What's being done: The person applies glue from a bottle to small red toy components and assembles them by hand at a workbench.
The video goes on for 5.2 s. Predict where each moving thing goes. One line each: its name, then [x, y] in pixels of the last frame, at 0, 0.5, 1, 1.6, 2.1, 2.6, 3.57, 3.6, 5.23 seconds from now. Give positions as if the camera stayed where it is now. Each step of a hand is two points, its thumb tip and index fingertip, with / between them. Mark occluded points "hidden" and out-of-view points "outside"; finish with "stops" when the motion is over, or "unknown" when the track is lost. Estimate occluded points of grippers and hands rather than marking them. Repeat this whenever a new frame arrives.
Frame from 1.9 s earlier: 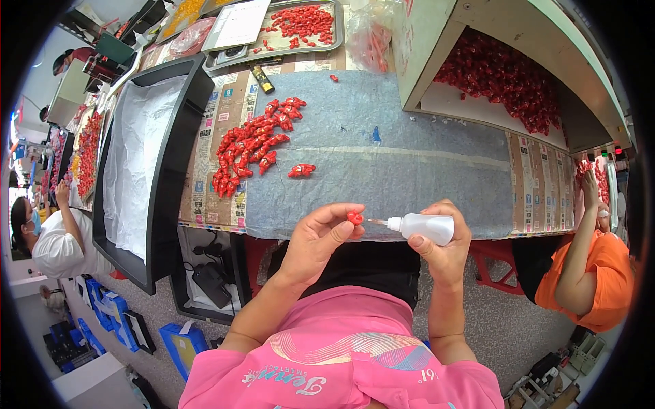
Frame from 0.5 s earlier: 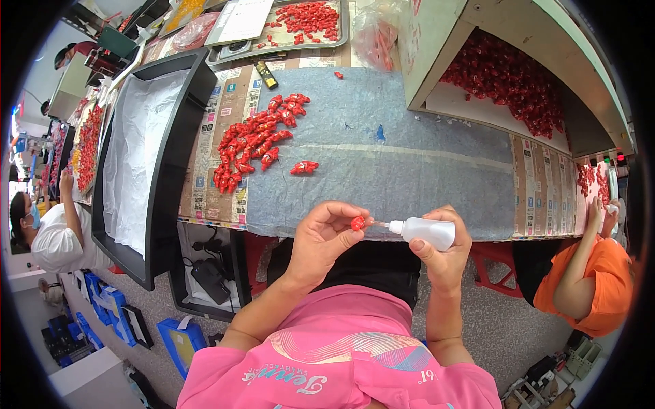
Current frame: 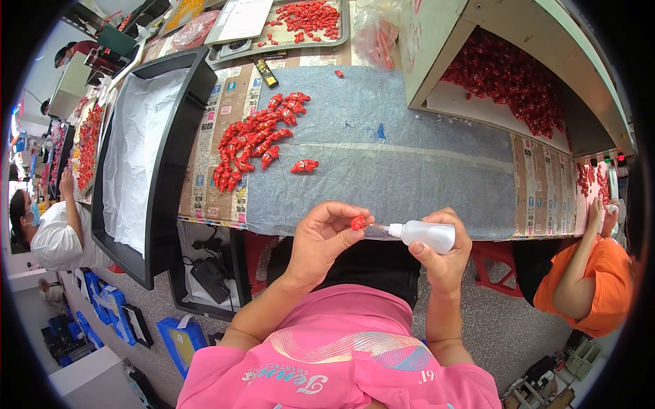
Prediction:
white glue bottle: [426, 235] [425, 234] [425, 234] [427, 231] [434, 219] [397, 170] stops
red toy body: [358, 222] [357, 220] [358, 221] [359, 220] [357, 216] [355, 224] [359, 232] [358, 232] [379, 245]
small red toy part: hidden hidden hidden hidden hidden hidden [470, 123] [465, 131] [386, 244]
left hand: [363, 233]/[356, 215] [360, 227]/[358, 212] [358, 227]/[359, 213] [358, 228]/[360, 212] [356, 225]/[359, 208] [352, 233]/[355, 215] [357, 244]/[358, 223] [358, 244]/[359, 222] [372, 250]/[373, 242]
right hand: [409, 245]/[427, 222] [409, 244]/[427, 221] [407, 244]/[425, 221] [410, 242]/[428, 219] [417, 225]/[434, 208] [392, 184]/[402, 154] [472, 126]/[473, 118] [470, 136]/[471, 128] [389, 250]/[400, 245]

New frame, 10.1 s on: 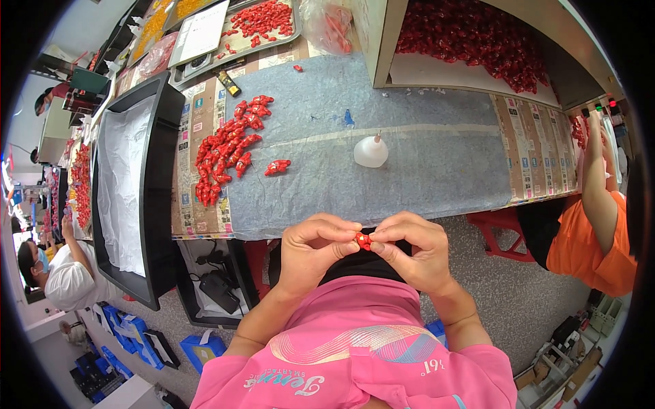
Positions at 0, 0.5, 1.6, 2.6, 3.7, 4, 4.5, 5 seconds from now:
red toy body: [361, 240] [361, 240] [363, 241] [361, 239] [233, 191] [222, 180] stops
small red toy part: [367, 244] [367, 244] [370, 243] [369, 241] [239, 191] [229, 180] [232, 173] [232, 173]
left hand: [354, 247]/[351, 236] [354, 247]/[351, 236] [357, 250]/[353, 242] [355, 246]/[352, 231] [234, 200]/[227, 193] [231, 193]/[226, 188] [221, 189]/[216, 183] [380, 228]/[380, 201]
right hand: [376, 246]/[376, 237] [376, 246]/[376, 236] [377, 246]/[376, 235] [376, 243]/[373, 232] [456, 133]/[454, 124] [454, 55]/[449, 43] [457, 64]/[457, 50] [393, 220]/[390, 201]

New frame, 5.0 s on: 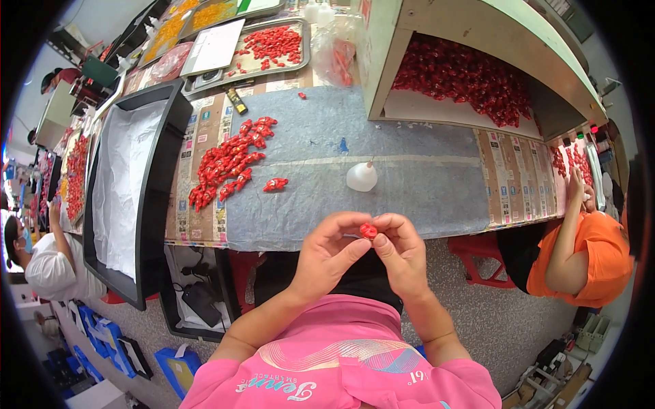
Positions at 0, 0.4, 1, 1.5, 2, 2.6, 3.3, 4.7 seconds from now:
white glue bottle: [361, 177] [361, 177] [408, 223] [409, 230] [407, 231] [407, 232] [408, 234] [403, 237]
red toy body: [367, 231] [337, 226] [338, 224] [340, 227] stops
left hand: [366, 245]/[367, 221] [336, 236]/[335, 222] [333, 232]/[340, 216] [336, 236]/[342, 219] [336, 237]/[342, 220] [336, 237]/[342, 221] [337, 239]/[341, 222] [342, 242]/[339, 225]
right hand: [378, 238]/[375, 222] [376, 188]/[390, 163] [395, 238]/[409, 199] [395, 245]/[409, 217] [394, 244]/[407, 216] [396, 244]/[407, 219] [395, 247]/[408, 220] [391, 248]/[403, 224]

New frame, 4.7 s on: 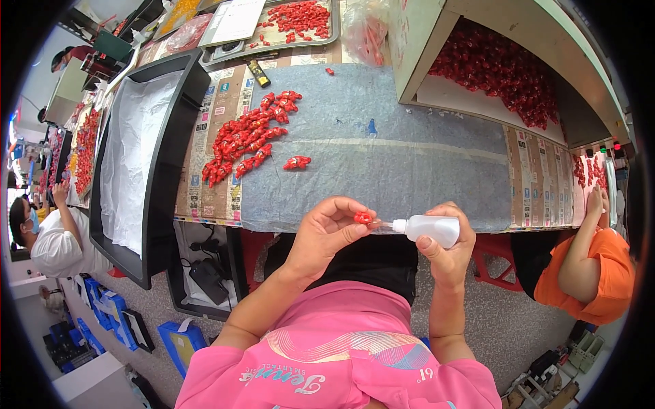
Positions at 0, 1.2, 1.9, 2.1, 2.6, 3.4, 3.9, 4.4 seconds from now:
white glue bottle: [431, 230] hidden [395, 174] [383, 170] stops
red toy body: [363, 218] [366, 219] [358, 222] [353, 229] [362, 236] [368, 227] [370, 234] [372, 240]
small red toy part: hidden hidden hidden hidden hidden [426, 199] [382, 233] [379, 235]
left hand: [365, 228]/[363, 210] [366, 230]/[366, 213] [352, 229]/[359, 213] [349, 237]/[353, 220] [360, 247]/[358, 227] [366, 237]/[364, 218] [368, 245]/[364, 224] [371, 246]/[369, 231]

